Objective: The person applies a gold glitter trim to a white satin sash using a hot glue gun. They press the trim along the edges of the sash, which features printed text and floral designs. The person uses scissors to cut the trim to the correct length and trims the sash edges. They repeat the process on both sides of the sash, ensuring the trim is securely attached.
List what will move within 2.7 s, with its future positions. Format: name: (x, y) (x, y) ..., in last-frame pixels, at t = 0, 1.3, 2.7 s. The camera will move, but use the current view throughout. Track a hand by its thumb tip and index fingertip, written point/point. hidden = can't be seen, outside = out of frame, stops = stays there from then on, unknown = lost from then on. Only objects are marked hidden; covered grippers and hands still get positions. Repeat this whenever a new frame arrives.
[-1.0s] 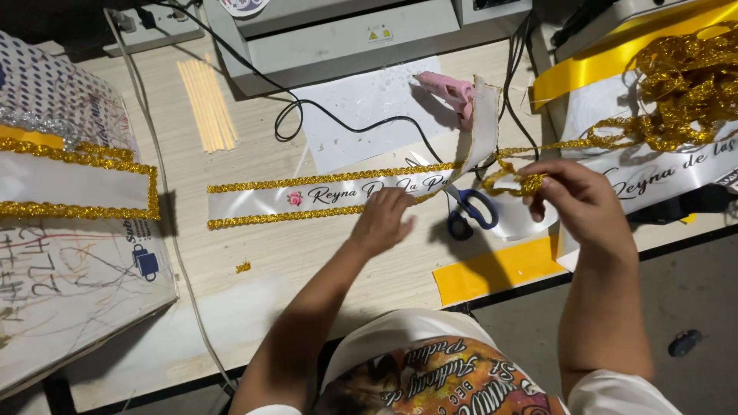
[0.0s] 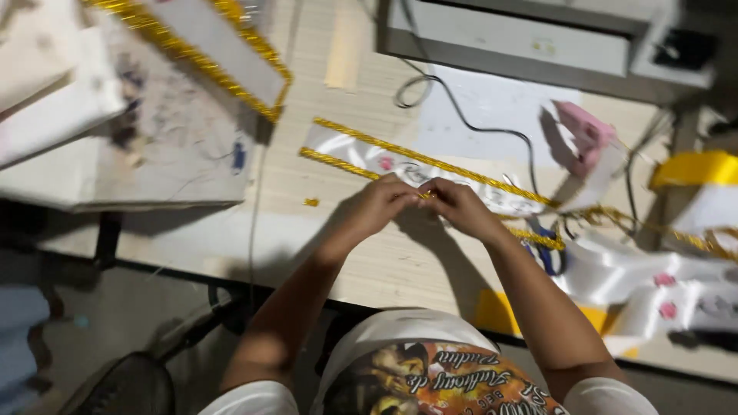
short piece of gold glitter trim: (423, 195) (313, 150) (364, 158)
left hand: (412, 200)/(414, 197) (305, 167)/(308, 166) (357, 160)/(351, 149)
right hand: (425, 206)/(424, 193) (321, 133)/(321, 134) (373, 157)/(374, 163)

